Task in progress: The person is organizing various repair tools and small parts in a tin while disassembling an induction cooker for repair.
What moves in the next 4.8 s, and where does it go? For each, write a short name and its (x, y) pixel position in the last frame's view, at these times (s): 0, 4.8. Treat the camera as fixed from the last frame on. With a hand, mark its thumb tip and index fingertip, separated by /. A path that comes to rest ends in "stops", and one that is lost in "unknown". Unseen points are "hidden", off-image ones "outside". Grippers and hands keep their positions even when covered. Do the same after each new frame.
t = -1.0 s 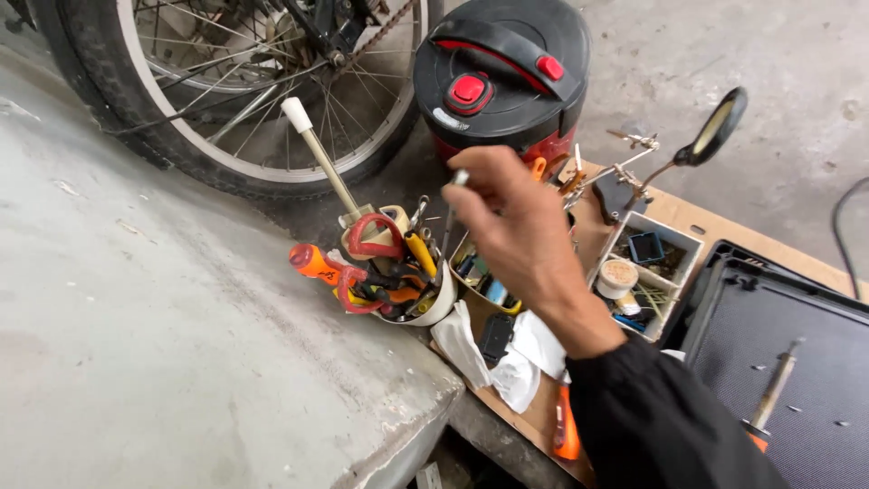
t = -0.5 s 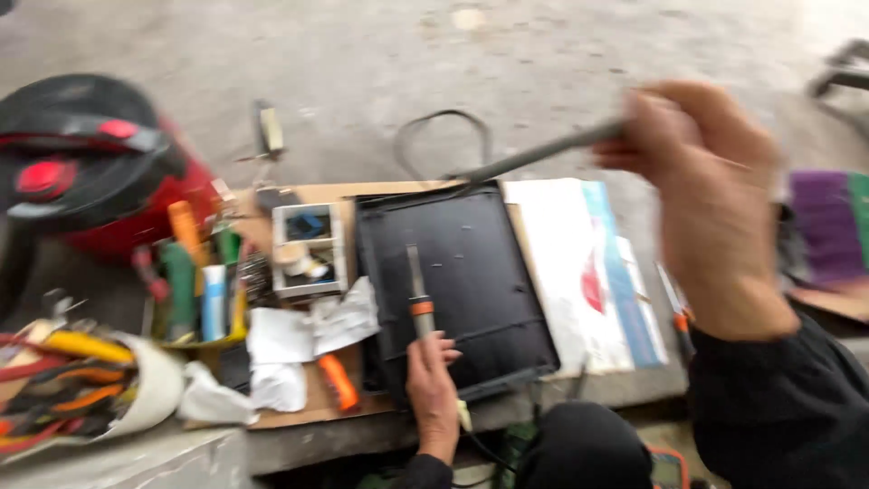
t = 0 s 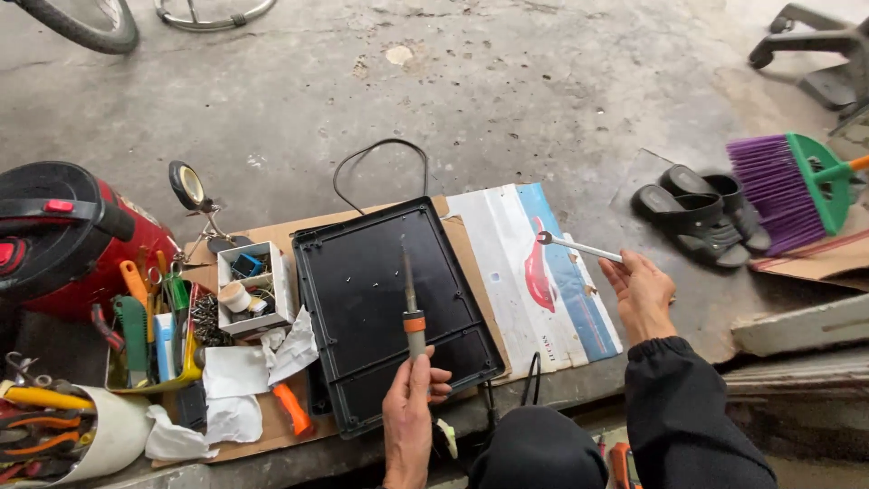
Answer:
silver combination wrench: (581, 247) (611, 230)
soldering iron with grey and orange handle: (414, 326) (607, 254)
right hand: (632, 254)/(629, 251) (608, 265)/(620, 269)

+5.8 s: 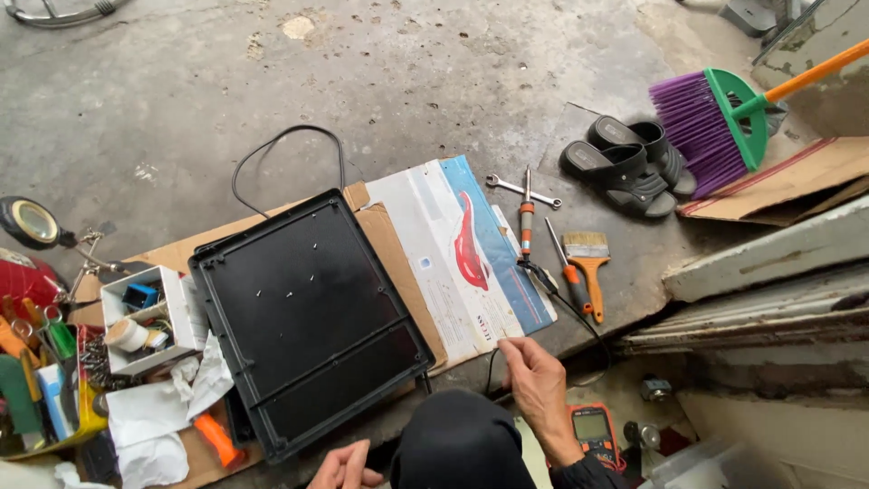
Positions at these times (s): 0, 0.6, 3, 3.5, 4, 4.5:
black cooker cover panel: (312, 323) (312, 323) (389, 124) (377, 130) (367, 143) (367, 143)
left hand: (361, 451)/(366, 453) outside/(199, 478) unknown
right hand: (505, 347)/(497, 347) (493, 356)/(487, 343) (449, 126)/(450, 143) (436, 140)/(437, 141) (424, 150)/(426, 145) (463, 262)/(461, 250)

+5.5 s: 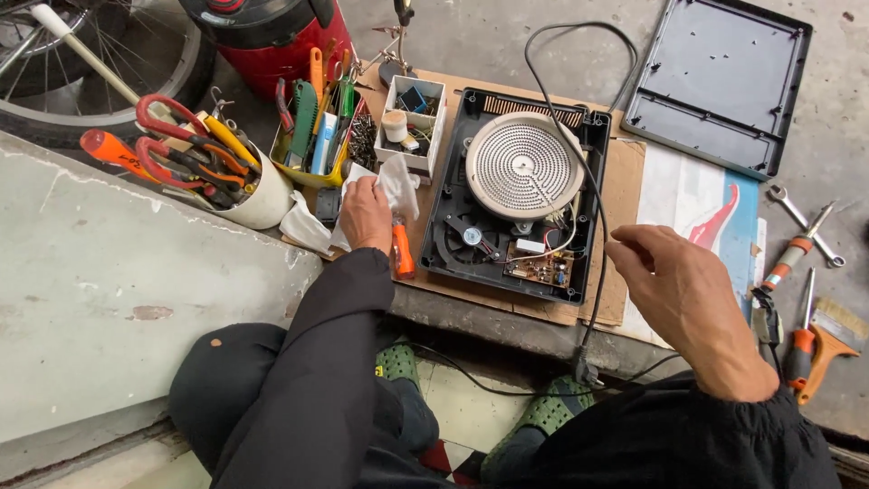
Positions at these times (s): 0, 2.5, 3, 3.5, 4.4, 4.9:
yellow rectangular tin of tools: (315, 139) (335, 140) (337, 141) (336, 142) (346, 146) (330, 142)
left hand: (376, 188)/(376, 183) (313, 169)/(301, 177) (321, 173)/(304, 179) (318, 167)/(303, 175) (313, 166)/(345, 185) (323, 171)/(294, 164)

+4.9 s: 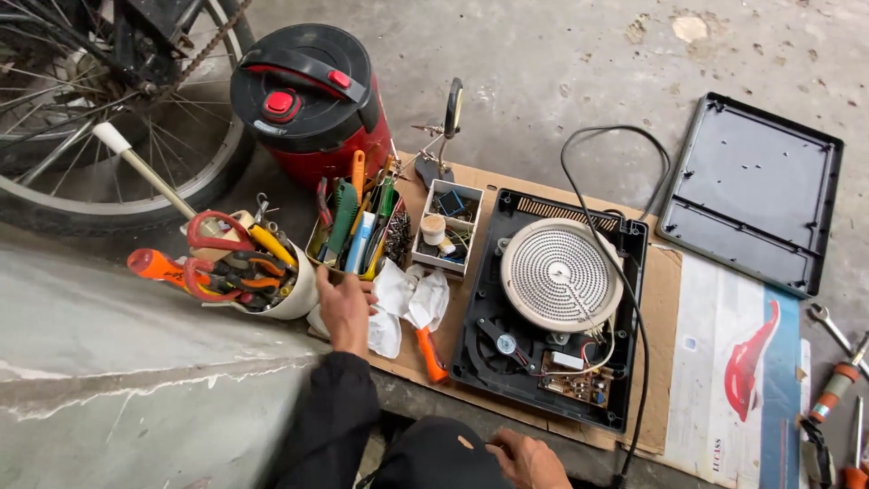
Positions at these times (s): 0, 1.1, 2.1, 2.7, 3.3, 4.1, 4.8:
white divided box of small parts: (447, 225) (482, 181) (473, 160) stops
flat white tissue sheet: (388, 307) (388, 307) (386, 312) (378, 331) (368, 331) hidden hidden
small crumpled white tissue: (415, 277) hidden (426, 276) (446, 266) stops
left hand: (349, 280)/(320, 266) (454, 196)/(453, 195) (389, 340)/(383, 318) (359, 341)/(364, 337) (351, 340)/(343, 328) (347, 288)/(344, 273) (357, 271)/(356, 261)
right hand: (494, 452)/(495, 447) (488, 427)/(487, 420) (432, 297)/(424, 280) (378, 353)/(369, 331) (358, 333)/(356, 324) (336, 335)/(328, 311) (409, 230)/(407, 226)

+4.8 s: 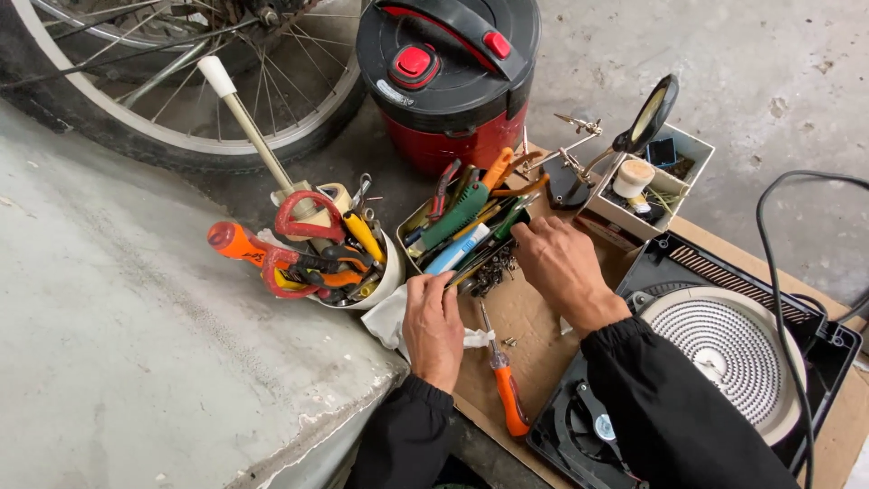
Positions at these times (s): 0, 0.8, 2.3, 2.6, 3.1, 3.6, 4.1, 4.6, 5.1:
yellow rectangular tin of tools: (463, 238) (462, 247) (485, 271) (498, 271) stops
small metal scissors: hidden hidden (519, 306) (518, 311) (493, 280) (574, 356) (571, 350) (568, 343) (568, 343)
green lighter: (509, 220) (509, 220) (509, 220) (509, 220) (509, 220) (509, 220) (529, 296) (599, 282) (588, 321)
left hand: (453, 288)/(455, 275) (475, 288)/(470, 277) (487, 306)/(472, 281) (499, 303)/(481, 280) (486, 295)/(487, 282) (490, 297)/(470, 281) (504, 317)/(490, 300) (495, 320)/(489, 290) (489, 316)/(488, 301)
right hand: (524, 248)/(523, 242) (521, 295)/(522, 281) (523, 315)/(524, 275) (546, 318)/(528, 276) (492, 290)/(487, 274) (590, 361)/(581, 362) (545, 304)/(549, 290) (602, 301)/(608, 287) (584, 331)/(595, 359)

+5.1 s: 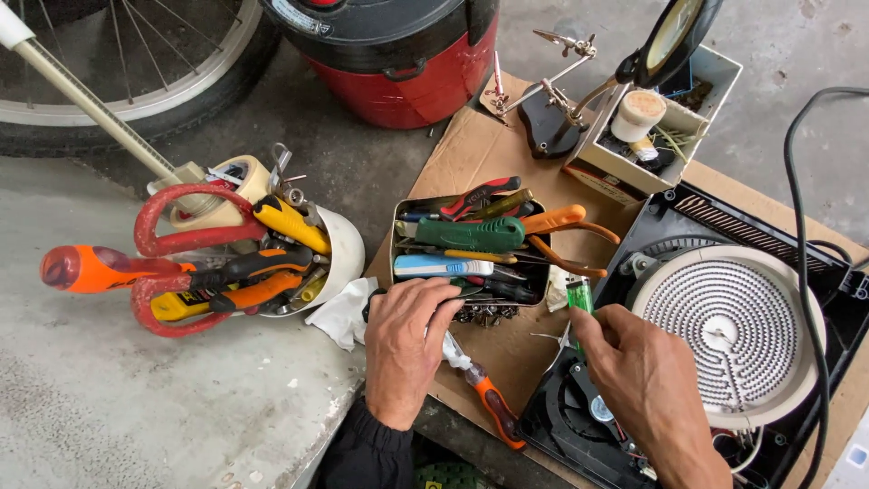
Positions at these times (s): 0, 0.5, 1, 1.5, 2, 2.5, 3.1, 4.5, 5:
green lighter: (580, 306) (569, 321) (561, 317) hidden hidden hidden hidden hidden hidden
left hand: (459, 308)/(457, 290) (459, 305)/(457, 290) (458, 310)/(452, 290) (449, 308)/(443, 289) (436, 302)/(432, 288) (436, 303)/(430, 287) (426, 299)/(429, 285) (463, 311)/(461, 294) (463, 331)/(457, 304)
right hand: (575, 317)/(587, 347) (570, 341)/(584, 360) (576, 337)/(578, 323) (519, 307)/(514, 291) (513, 298)/(512, 287) (516, 303)/(512, 288) (515, 299)/(530, 314) (533, 315)/(507, 295) (537, 295)/(548, 298)

